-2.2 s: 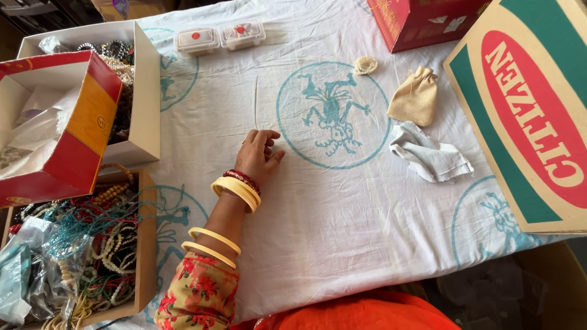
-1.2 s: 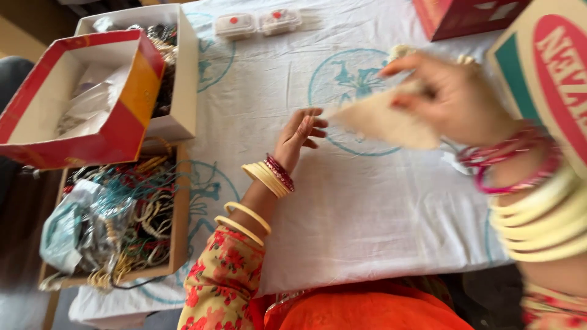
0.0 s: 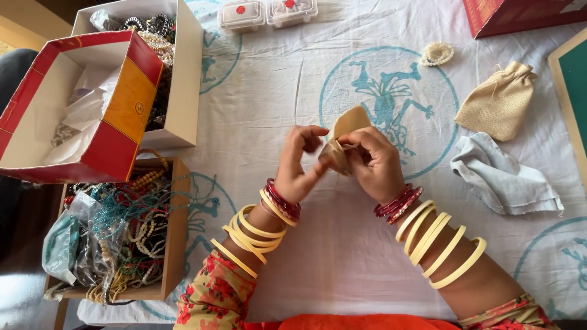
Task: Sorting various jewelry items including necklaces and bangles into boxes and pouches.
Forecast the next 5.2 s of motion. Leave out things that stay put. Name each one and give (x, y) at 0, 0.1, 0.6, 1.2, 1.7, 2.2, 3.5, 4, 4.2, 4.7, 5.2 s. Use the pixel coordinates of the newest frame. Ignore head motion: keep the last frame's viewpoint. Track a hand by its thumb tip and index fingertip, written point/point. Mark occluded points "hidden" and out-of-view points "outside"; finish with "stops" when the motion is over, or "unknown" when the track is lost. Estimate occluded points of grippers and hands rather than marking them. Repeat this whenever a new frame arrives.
flat beige drawstring pouch: (346, 136) (337, 142) (326, 149) (307, 154) (302, 132) (276, 144) (278, 134) stops
red and orange open box: (81, 107) (81, 107) (81, 107) (81, 107) (81, 107) (81, 107) (242, 212) (239, 233) stops
left hand: (332, 161)/(324, 130) (344, 186)/(328, 133) (330, 153)/(337, 141) (324, 154)/(304, 147) (293, 142)/(302, 122) (292, 165)/(272, 128) (287, 296)/(272, 290) (298, 286)/(291, 284) (327, 303)/(305, 276) (243, 188)/(229, 171) (235, 187)/(231, 167)
right hand: (344, 152)/(338, 141) (347, 154)/(342, 146) (352, 148)/(350, 143) (412, 118)/(426, 98) (398, 124)/(408, 107) (396, 123)/(401, 108) (394, 123)/(396, 117) (391, 126)/(390, 120) (389, 127)/(388, 121) (389, 128)/(387, 125) (389, 128)/(386, 125)

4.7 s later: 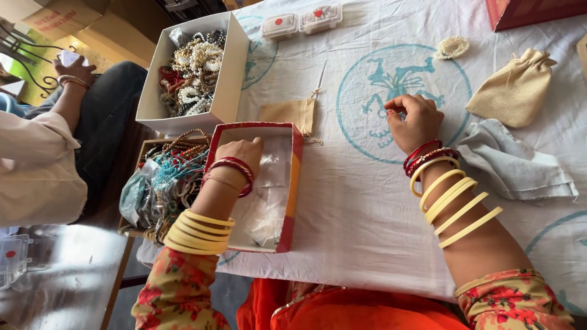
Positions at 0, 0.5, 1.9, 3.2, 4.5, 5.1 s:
left hand: (260, 163)/(251, 149) (254, 161)/(252, 146) (384, 95)/(385, 75) (383, 102)/(378, 96) (398, 106)/(395, 76) (393, 102)/(389, 71)
right hand: (390, 112)/(387, 110) (390, 112)/(387, 110) (405, 91)/(405, 82) (399, 96)/(390, 95) (443, 52)/(439, 30) (421, 80)/(409, 74)

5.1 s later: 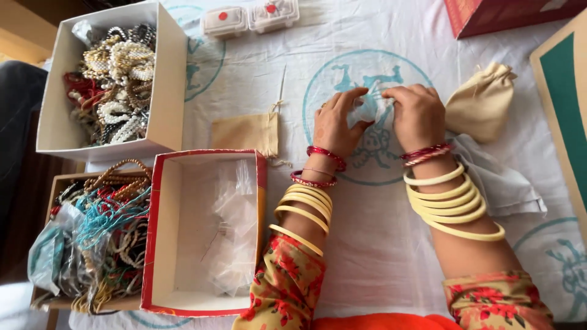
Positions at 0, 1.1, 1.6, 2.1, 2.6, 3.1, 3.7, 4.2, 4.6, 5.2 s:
white pearl string: hidden (368, 113) (362, 112) (350, 108) (346, 110) (345, 110) (353, 116) (356, 115) (359, 110) (356, 121)
small clear zip bag: (372, 105) (368, 116) (365, 116) (357, 112) (353, 118) (351, 116) (354, 116) (356, 115) (359, 109) (358, 117)
left hand: (372, 121)/(368, 88) (368, 126)/(367, 86) (375, 126)/(376, 99) (352, 105)/(369, 104) (373, 130)/(373, 84) (365, 123)/(355, 79) (362, 127)/(355, 77) (367, 125)/(354, 72) (367, 122)/(360, 87) (354, 100)/(368, 97)
right hand: (399, 97)/(387, 90) (386, 109)/(375, 90) (374, 102)/(379, 93) (358, 124)/(360, 103) (372, 117)/(362, 117) (367, 116)/(356, 115) (363, 109)/(360, 105) (366, 115)/(364, 101) (373, 109)/(372, 106) (364, 113)/(370, 106)

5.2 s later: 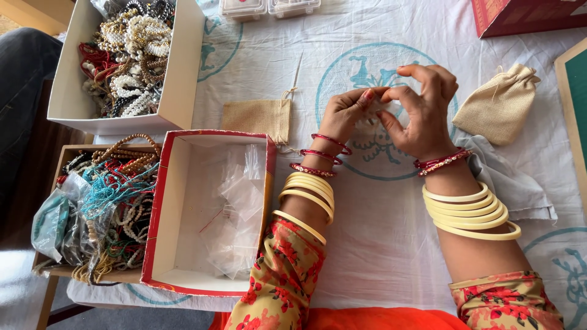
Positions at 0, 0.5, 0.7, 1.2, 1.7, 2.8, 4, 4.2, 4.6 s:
white pearl string: (371, 114) (378, 106) (375, 98) (378, 99) (375, 111) (388, 112) (392, 104) (410, 87) hidden
small clear zip bag: (374, 110) (381, 103) (378, 94) (382, 96) (379, 104) (390, 108) (393, 103) (413, 85) hidden
left hand: (371, 92)/(385, 91) (373, 92)/(387, 87) (379, 105)/(379, 81) (381, 102)/(380, 88) (378, 94)/(373, 96) (394, 115)/(386, 99) (384, 103)/(377, 80) (368, 95)/(364, 74) (366, 95)/(367, 76)
right hand: (381, 106)/(389, 98) (378, 116)/(383, 107) (387, 101)/(393, 95) (396, 98)/(401, 97) (387, 101)/(393, 89) (400, 95)/(404, 95) (406, 93)/(404, 91) (430, 82)/(430, 75) (386, 99)/(406, 60)

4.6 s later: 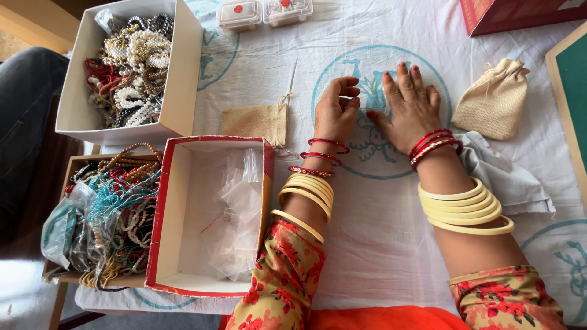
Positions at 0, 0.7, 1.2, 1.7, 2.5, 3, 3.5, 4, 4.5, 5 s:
small clear zip bag: hidden hidden hidden (229, 184) (251, 134) (314, 140) (318, 131) (318, 131) (328, 136) (323, 136)
left hand: (355, 99)/(354, 81) (397, 187)/(392, 156) (242, 182)/(222, 176) (224, 186)/(212, 181) (228, 138)/(236, 129) (302, 149)/(306, 127) (316, 130)/(305, 109) (319, 137)/(313, 109) (334, 156)/(321, 104) (325, 144)/(318, 118)
right hand: (374, 102)/(391, 64) (373, 111)/(381, 71) (374, 108)/(378, 89) (376, 107)/(383, 89) (355, 127)/(354, 105) (316, 148)/(315, 137) (316, 141)/(323, 119) (322, 143)/(319, 127) (333, 127)/(335, 119) (330, 142)/(324, 132)

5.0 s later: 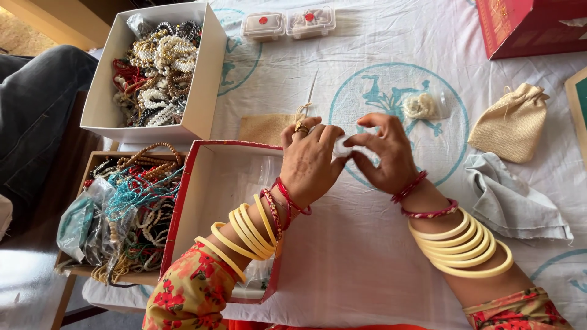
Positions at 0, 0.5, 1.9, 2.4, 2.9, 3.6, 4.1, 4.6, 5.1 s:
red and orange open box: (227, 215) (227, 215) (102, 76) (66, 111) stops
small clear zip bag: (343, 147) (349, 152) (373, 121) (354, 123) (255, 158) (264, 252) (246, 209) (231, 174) (222, 171)
left hand: (346, 155)/(342, 129) (352, 158)/(341, 139) (149, 117)/(142, 109) outside outside (172, 219)/(158, 216) (156, 155)/(158, 144) (175, 182)/(161, 163) (203, 185)/(184, 170)
right hand: (351, 153)/(347, 143) (345, 164)/(353, 136) (383, 125)/(389, 127) (367, 127)/(373, 127) (259, 160)/(268, 150) (301, 186)/(300, 182) (244, 255)/(226, 226) (227, 202)/(227, 181) (229, 213)/(221, 183)

